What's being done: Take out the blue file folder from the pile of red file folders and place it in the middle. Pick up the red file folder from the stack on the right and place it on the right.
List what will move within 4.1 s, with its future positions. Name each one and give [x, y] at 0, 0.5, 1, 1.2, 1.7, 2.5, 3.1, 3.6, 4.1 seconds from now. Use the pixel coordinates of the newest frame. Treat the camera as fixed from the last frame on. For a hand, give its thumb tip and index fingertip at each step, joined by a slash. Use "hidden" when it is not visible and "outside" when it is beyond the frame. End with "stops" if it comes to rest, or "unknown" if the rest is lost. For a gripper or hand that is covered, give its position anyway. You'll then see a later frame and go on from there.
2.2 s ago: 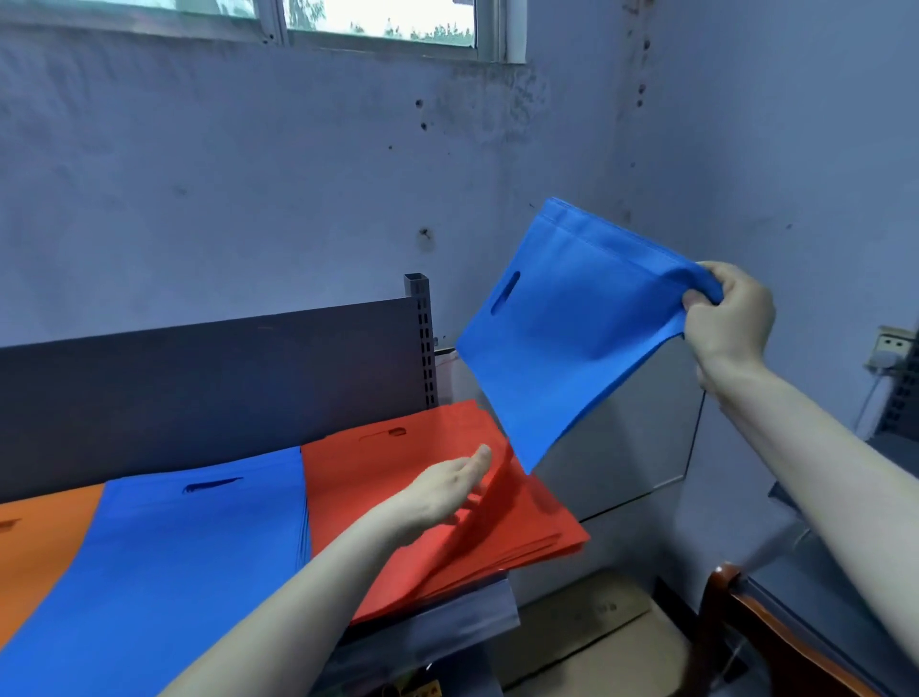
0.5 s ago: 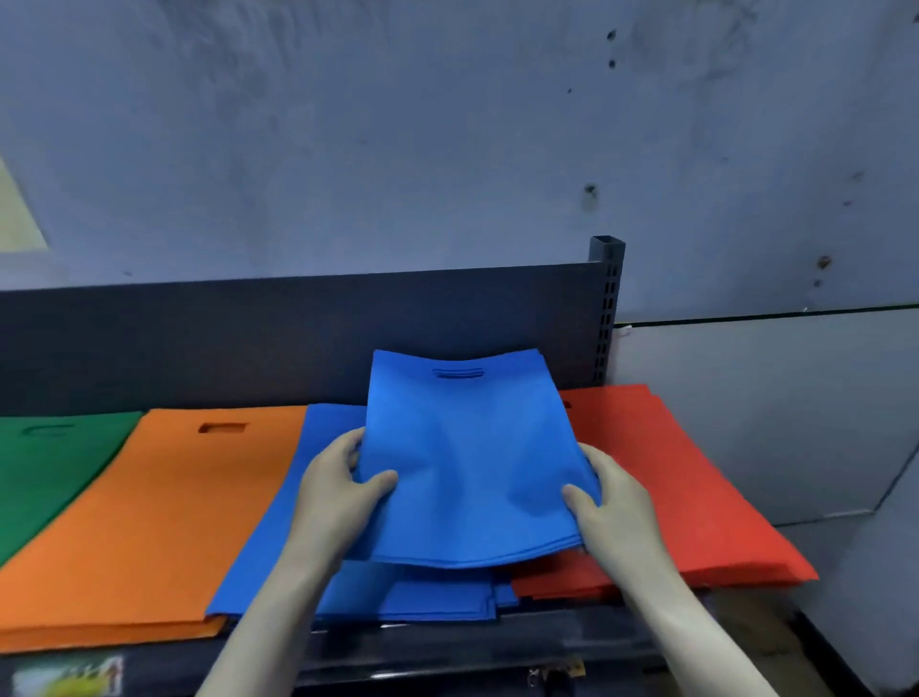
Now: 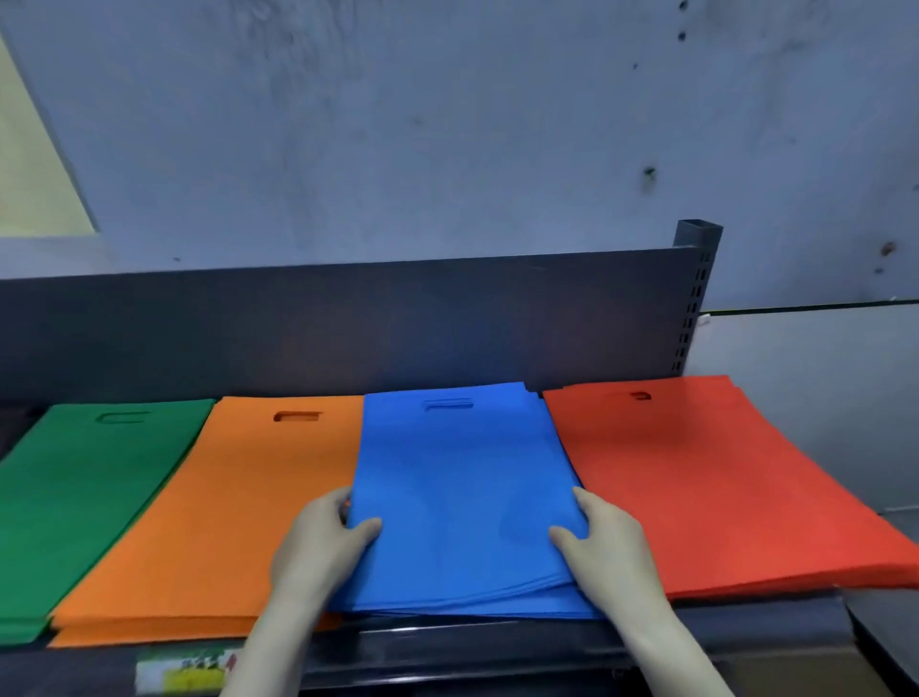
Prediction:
blue bag-style folder: [459, 496] [466, 490] [473, 480] stops
stack of red folders: [704, 486] [704, 486] [704, 486] [704, 486] [710, 492] [719, 473] [746, 375] [716, 388] [701, 487]
left hand: [376, 523]/[385, 503] [387, 521]/[387, 507] [498, 471]/[484, 427] [568, 469]/[552, 430] [631, 474]/[593, 436] [627, 459]/[584, 422] [654, 397]/[617, 348] [625, 403]/[607, 396] [627, 474]/[607, 460]
right hand: [557, 528]/[559, 507] [571, 530]/[579, 530] [639, 499]/[634, 472] [715, 485]/[705, 456] [798, 460]/[812, 439] [807, 469]/[800, 433] [830, 415]/[866, 374] [824, 418]/[824, 396] [785, 474]/[774, 478]

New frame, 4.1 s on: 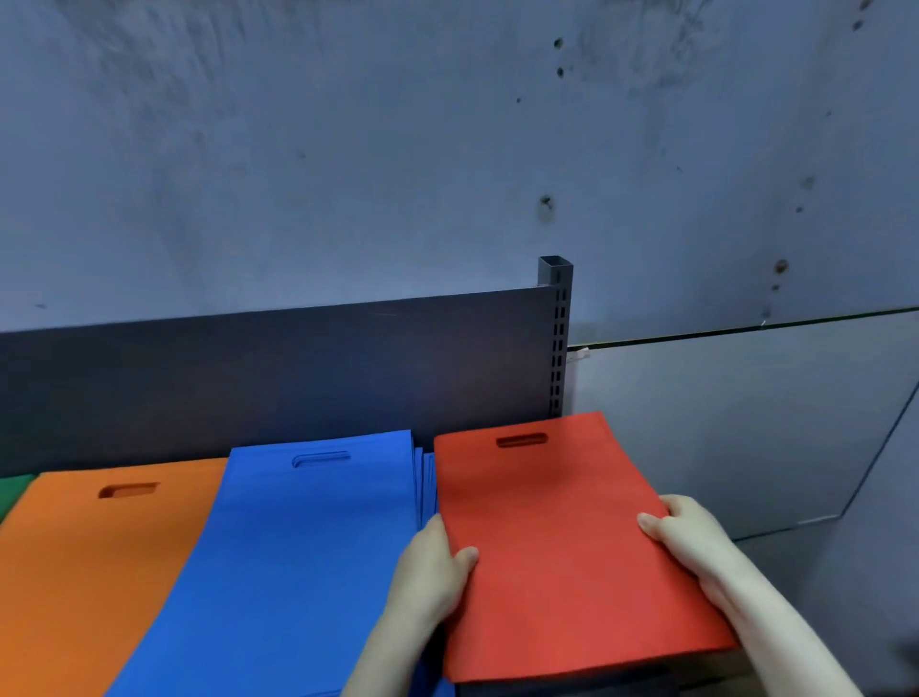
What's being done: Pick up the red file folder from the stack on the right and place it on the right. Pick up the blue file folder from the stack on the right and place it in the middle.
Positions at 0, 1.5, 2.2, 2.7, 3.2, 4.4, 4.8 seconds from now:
stack of blue folders: [294, 568] [294, 568] [294, 568] [289, 594] [289, 597] [273, 478] [287, 463]
left hand: [473, 540]/[461, 522] [357, 561]/[329, 529] [200, 589]/[186, 554] [215, 606]/[182, 608] [215, 608]/[197, 595] [173, 470]/[143, 417] [195, 473]/[164, 451]
right hand: [641, 524]/[631, 529] [522, 552]/[525, 504] [373, 599]/[403, 594] [372, 582]/[419, 581] [379, 548]/[391, 537] [386, 486]/[390, 447] [397, 495]/[388, 460]

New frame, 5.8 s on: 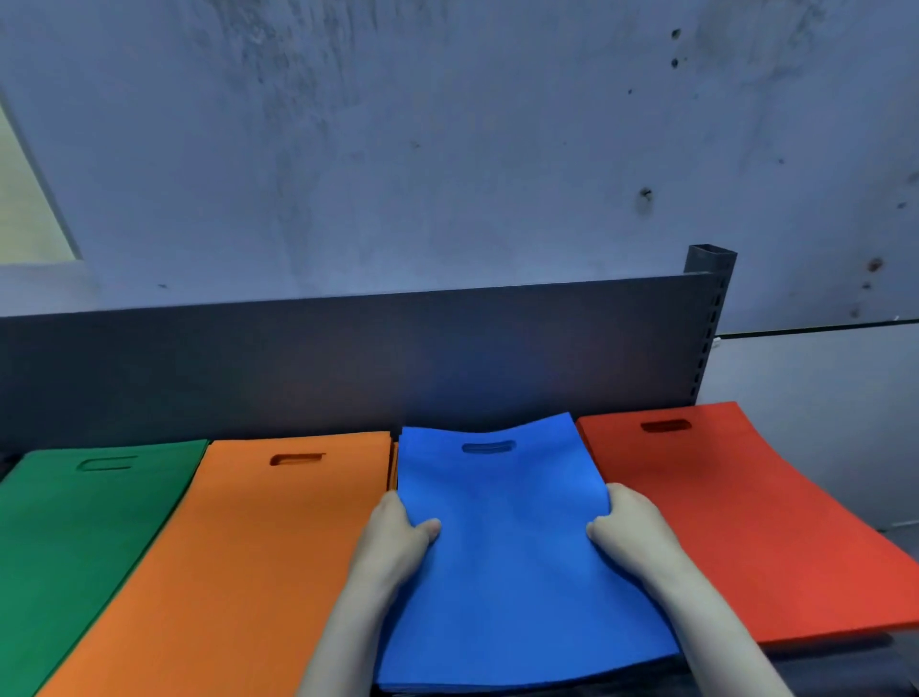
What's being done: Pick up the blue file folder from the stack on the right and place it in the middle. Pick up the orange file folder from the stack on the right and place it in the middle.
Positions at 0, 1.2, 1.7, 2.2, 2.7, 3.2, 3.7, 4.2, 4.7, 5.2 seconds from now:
stack of orange folders: [244, 560] [244, 560] [244, 560] [256, 579] [274, 577] [289, 568] [294, 482] [303, 433] [307, 449] [325, 561]
left hand: [438, 519]/[424, 511] [390, 531]/[372, 497] [146, 556]/[137, 530] [159, 584]/[151, 585] [159, 578]/[149, 581] [166, 577]/[161, 567] [135, 449]/[135, 412] [144, 454]/[137, 432] [133, 453]/[126, 436] [185, 548]/[188, 537]
right hand: [601, 529]/[586, 516] [528, 530]/[537, 485] [332, 556]/[357, 504] [339, 552]/[363, 554] [339, 527]/[356, 536] [346, 519]/[334, 495] [334, 477]/[319, 436] [324, 466]/[315, 438] [331, 469]/[314, 439] [342, 544]/[358, 533]

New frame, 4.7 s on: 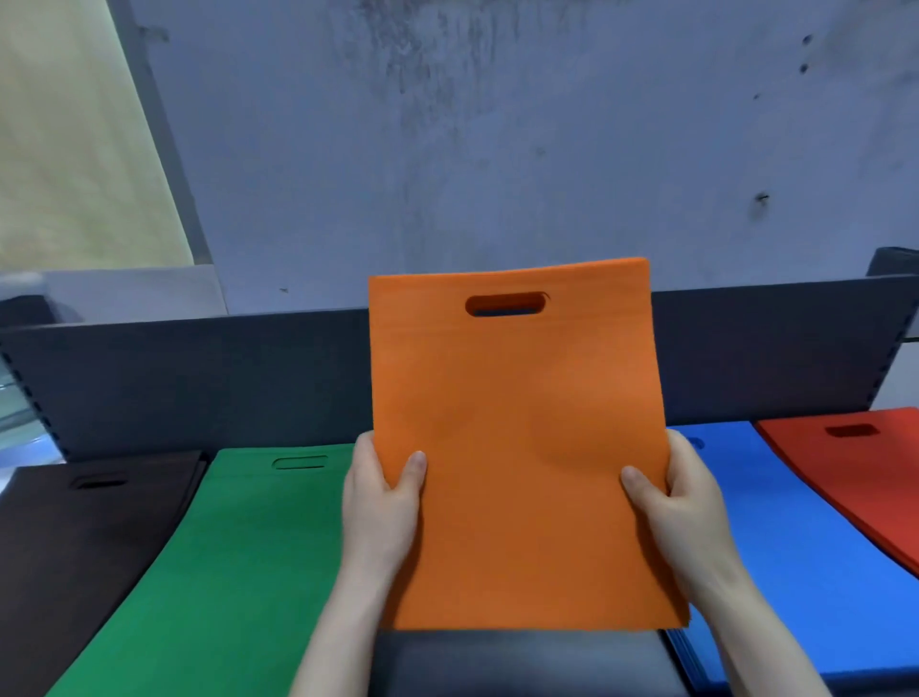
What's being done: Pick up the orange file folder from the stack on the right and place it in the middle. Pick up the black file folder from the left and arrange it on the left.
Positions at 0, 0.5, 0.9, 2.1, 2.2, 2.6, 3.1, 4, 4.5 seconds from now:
stack of orange folders: [524, 448] [509, 563] [508, 565] [520, 503] stops
stack of black folders: [72, 553] [72, 553] [72, 553] [72, 553] [72, 553] [72, 553] [27, 601] outside outside
left hand: [415, 448]/[403, 432] [418, 545]/[408, 535] [416, 556]/[400, 544] unknown
right hand: [623, 466]/[617, 436] [582, 544]/[589, 534] [581, 549]/[593, 538] unknown

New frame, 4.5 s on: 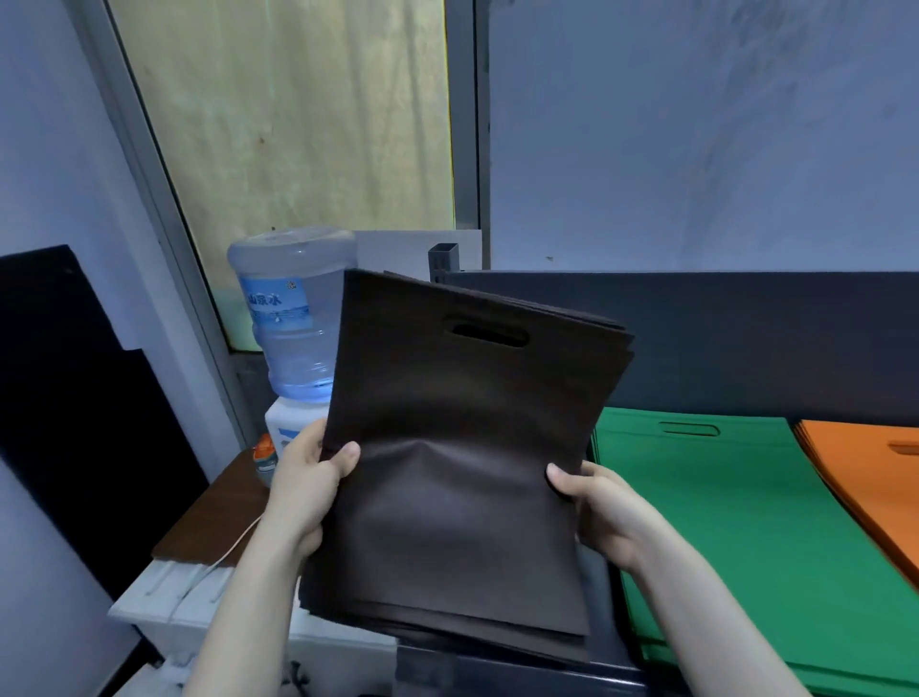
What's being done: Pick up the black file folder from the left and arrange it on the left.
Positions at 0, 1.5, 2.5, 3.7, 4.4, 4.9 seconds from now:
stack of black folders: [462, 467] [498, 512] [512, 413] [500, 524] [487, 504] [487, 504]
left hand: [356, 449]/[367, 416] [416, 497]/[410, 481] [424, 408]/[394, 376] [428, 490]/[415, 486] [624, 428]/[625, 400] [691, 432]/[671, 414]
right hand: [537, 477]/[527, 467] [572, 496]/[575, 503] [585, 434]/[606, 396] [568, 508]/[599, 460] [806, 517]/[824, 478] [807, 490]/[807, 457]

